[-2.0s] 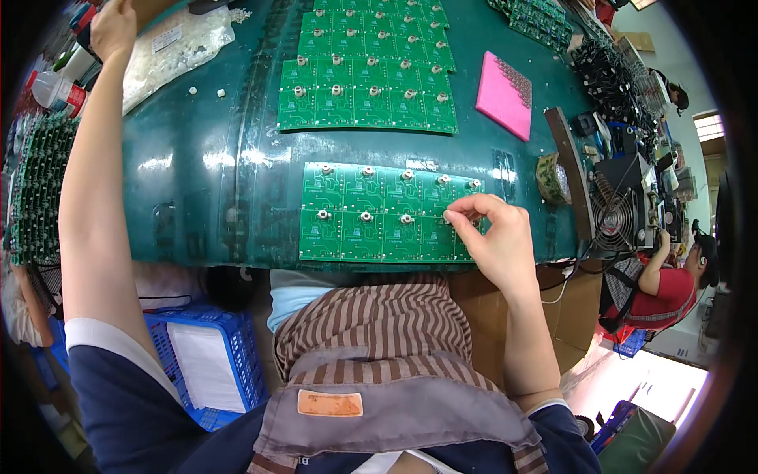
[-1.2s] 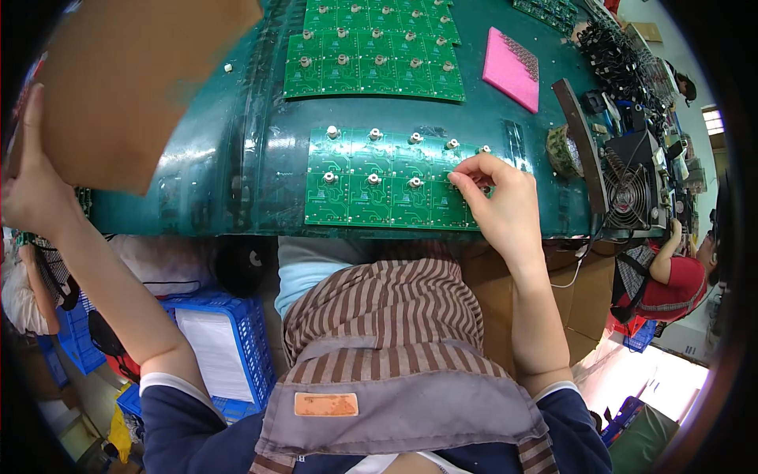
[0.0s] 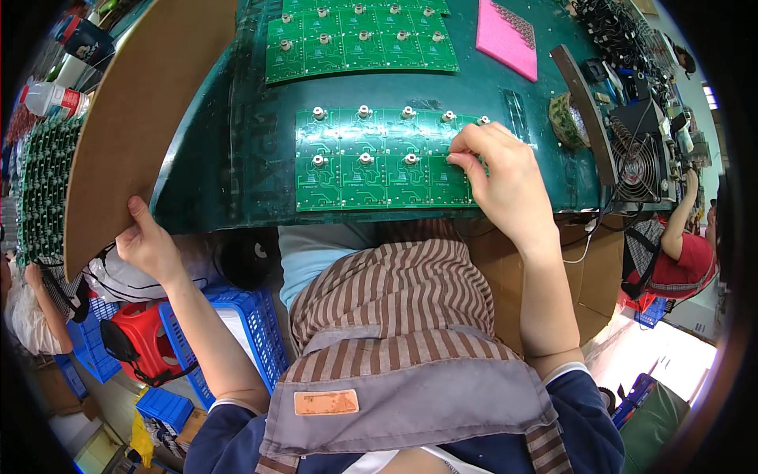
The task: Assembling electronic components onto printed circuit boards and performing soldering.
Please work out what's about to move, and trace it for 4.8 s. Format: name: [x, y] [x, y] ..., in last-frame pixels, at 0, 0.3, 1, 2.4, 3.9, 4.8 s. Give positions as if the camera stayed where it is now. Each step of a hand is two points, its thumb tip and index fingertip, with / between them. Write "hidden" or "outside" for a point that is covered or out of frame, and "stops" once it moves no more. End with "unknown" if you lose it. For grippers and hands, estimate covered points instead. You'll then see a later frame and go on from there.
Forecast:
brown cardboard sheet: [140, 113] [106, 128] [252, 86] [414, 185] [405, 224] [405, 224]
green circuit board panel: [391, 160] [391, 160] [391, 160] [411, 113] [398, 139] [398, 139]
long dark metal bar: [586, 113] [586, 113] [586, 113] [586, 113] [487, 120] [409, 159]
left hand: [132, 193]/[134, 190] [111, 216]/[123, 208] [116, 178]/[131, 152] [300, 146]/[289, 114] [322, 262]/[294, 193] [300, 227]/[297, 208]
right hand: [461, 155]/[468, 153] [458, 157]/[466, 157] [499, 144]/[493, 132] [513, 145]/[526, 114] [528, 148]/[533, 128] [450, 169]/[459, 145]

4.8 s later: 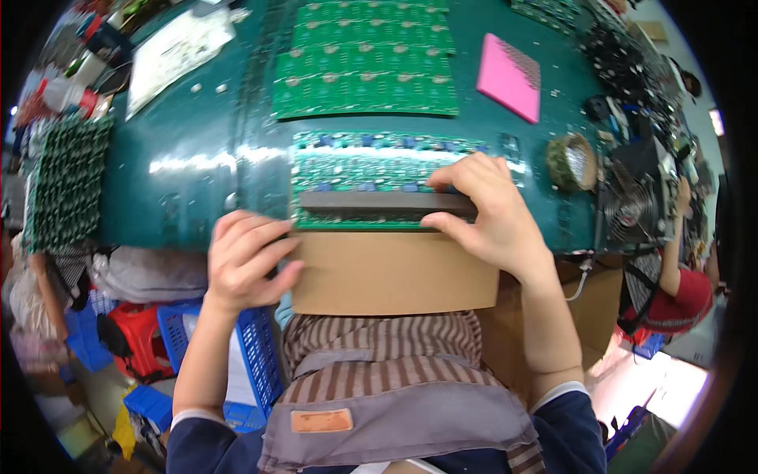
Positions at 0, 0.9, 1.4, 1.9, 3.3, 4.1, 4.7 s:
soldering iron: hidden [599, 191] [613, 203] [632, 209] [342, 288] [328, 287] [294, 287]
left hand: [293, 258]/[291, 242] [116, 269]/[115, 264] unknown
right hand: [435, 214]/[445, 192] [596, 214]/[583, 193] [610, 195]/[605, 197] [624, 192]/[621, 196] [390, 313]/[416, 291] [375, 309]/[394, 290] [352, 309]/[356, 297]

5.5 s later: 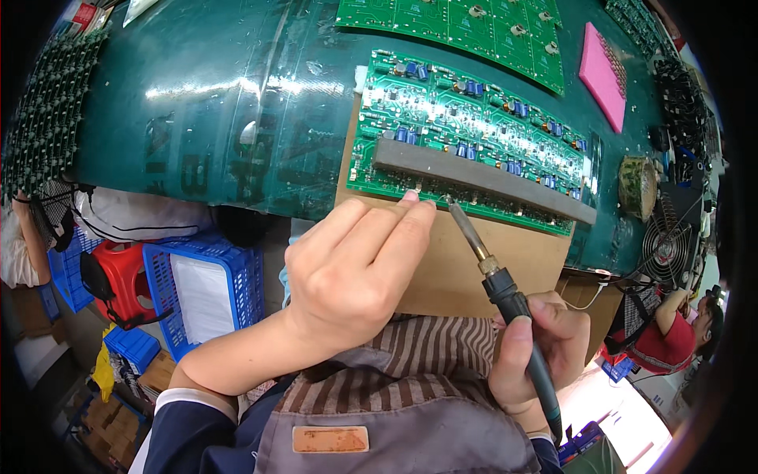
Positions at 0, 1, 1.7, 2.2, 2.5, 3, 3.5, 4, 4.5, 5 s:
soldering iron: [512, 308] [512, 312] [637, 266] [507, 316] [488, 316] [489, 315] [541, 315] [540, 317] [517, 318] [571, 320]
thin solder wire: hidden hidden [408, 199] [428, 203] [430, 206] [460, 212] [486, 218] [487, 217] [508, 225] [528, 232]
left hand: [400, 215]/[421, 204] [406, 209]/[422, 199] [380, 217]/[396, 201] [396, 214]/[406, 210] [394, 216]/[409, 203] [397, 221]/[417, 206] [442, 229]/[465, 216] [442, 229]/[467, 216] [443, 226]/[468, 213] [486, 242]/[512, 233]
right hand: [511, 319]/[536, 308] [509, 328]/[541, 312] [647, 263]/[647, 265] [499, 332]/[529, 317] [482, 325]/[504, 321] [481, 332]/[507, 324] [540, 325]/[562, 313] [531, 328]/[557, 319] [509, 328]/[538, 319] [566, 330]/[587, 318]

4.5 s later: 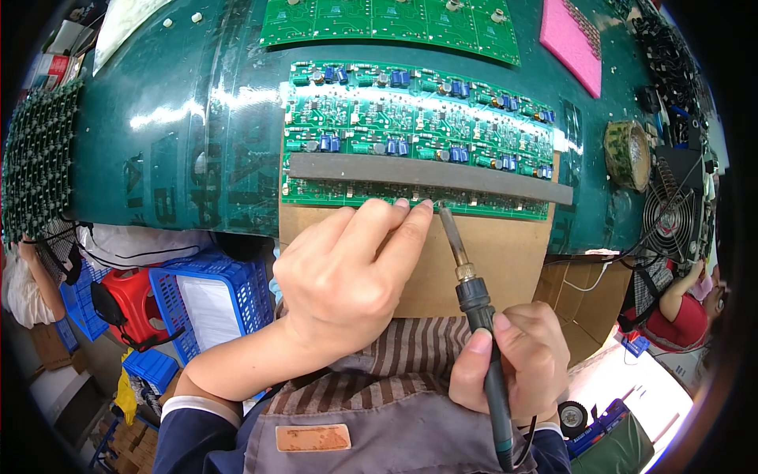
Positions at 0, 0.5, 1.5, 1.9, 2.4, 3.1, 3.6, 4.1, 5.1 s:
brown cardboard sheet: [432, 251] [432, 251] [432, 251] [432, 251] [432, 251] [432, 251] [432, 251] [432, 251] [505, 239]
green circuit board panel: [419, 140] [419, 140] [419, 140] [419, 140] [419, 140] [419, 140] [419, 140] [419, 140] [444, 178]
long dark metal bar: [432, 174] [432, 174] [432, 174] [432, 174] [432, 174] [432, 174] [432, 174] [432, 174] [477, 199]
soldering iron: [480, 318] [555, 313] [547, 309] [527, 309] [573, 305] [568, 298] [567, 307] [577, 307] [620, 250]
thin solder wire: [465, 217] [489, 222] [330, 238] [320, 242] [364, 253] [360, 251] [373, 243] [364, 247] [456, 349]
left hand: [395, 226]/[416, 210] [444, 237]/[468, 226] [447, 225]/[470, 210] [442, 225]/[470, 210] [488, 236]/[510, 223] [488, 231]/[512, 220] [488, 223]/[508, 219] [481, 231]/[505, 224] [438, 354]/[437, 349]
right hand: [474, 328]/[502, 319] [549, 324]/[574, 309] [549, 318]/[567, 305] [518, 322]/[548, 313] [569, 316]/[588, 302] [565, 308]/[582, 296] [562, 314]/[582, 303] [578, 317]/[595, 308] [621, 260]/[632, 246]

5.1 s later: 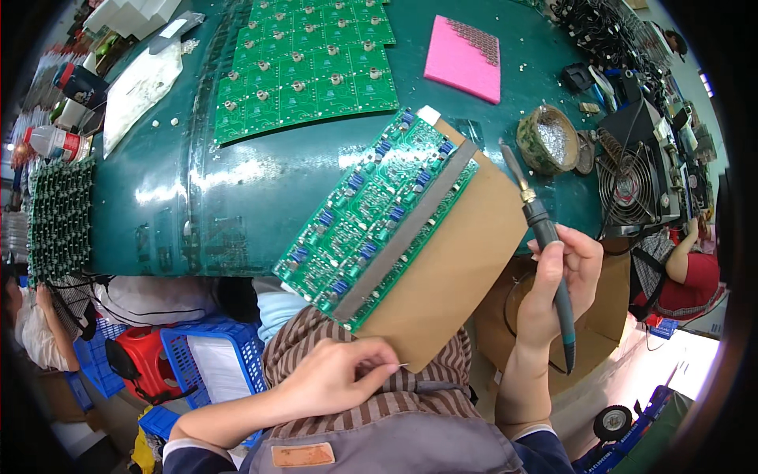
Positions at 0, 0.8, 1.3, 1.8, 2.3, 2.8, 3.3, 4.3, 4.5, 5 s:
brown cardboard sheet: [441, 261] [481, 264] stops
green circuit board panel: [377, 219] [392, 216] stops
soldering iron: [545, 237] [459, 218] [447, 221] [453, 219] [460, 233] [423, 264] [423, 264] [419, 266] [429, 272] [426, 271]
left hand: [384, 369]/[385, 365] [409, 147]/[408, 139] [409, 159]/[412, 150] [408, 158]/[417, 145] [399, 155]/[417, 145] [380, 198]/[390, 183] [379, 195]/[392, 180] [368, 197]/[394, 178] [365, 201]/[389, 181] [353, 226]/[370, 205]
right hand: [548, 246]/[561, 229] [461, 215]/[469, 219] [443, 228]/[459, 223] [447, 230]/[463, 224] [456, 239]/[476, 235] [421, 276]/[439, 263] [417, 276]/[437, 265] [414, 280]/[435, 267] [424, 286]/[445, 273] [421, 282]/[437, 269]

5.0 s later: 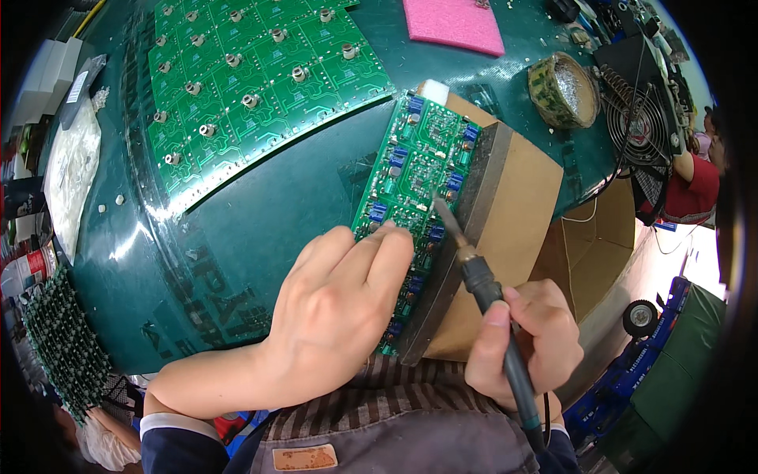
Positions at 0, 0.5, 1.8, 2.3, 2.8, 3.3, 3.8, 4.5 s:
soldering iron: [490, 299] [466, 336] [460, 345] [451, 381] [436, 381] [433, 378] [441, 401] [415, 409]
left hand: [387, 259]/[403, 235] [387, 261]/[399, 244] [368, 267]/[398, 244] [362, 308]/[369, 299] [362, 296]/[375, 290] [358, 297]/[377, 286] [347, 333]/[361, 320] [353, 328]/[358, 331]
right hand: [486, 308]/[505, 297] [469, 348]/[482, 342] [459, 356]/[477, 351] [457, 390]/[475, 390] [439, 390]/[453, 388] [433, 387]/[448, 385] [448, 408]/[463, 407] [417, 414]/[429, 413]

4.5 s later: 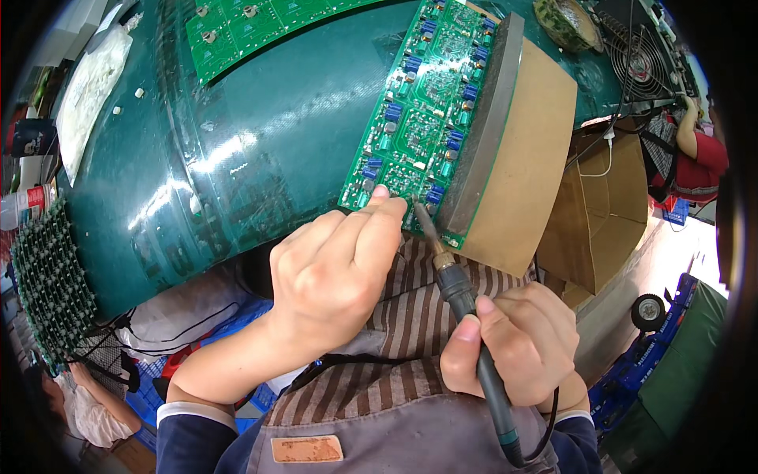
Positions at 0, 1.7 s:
long dark metal bar: [488, 128] [483, 111]
soldering iron: [464, 308] [516, 99]
left hand: [381, 209]/[389, 205] [383, 196]/[345, 148]
right hand: [466, 318]/[483, 310] [492, 105]/[512, 87]

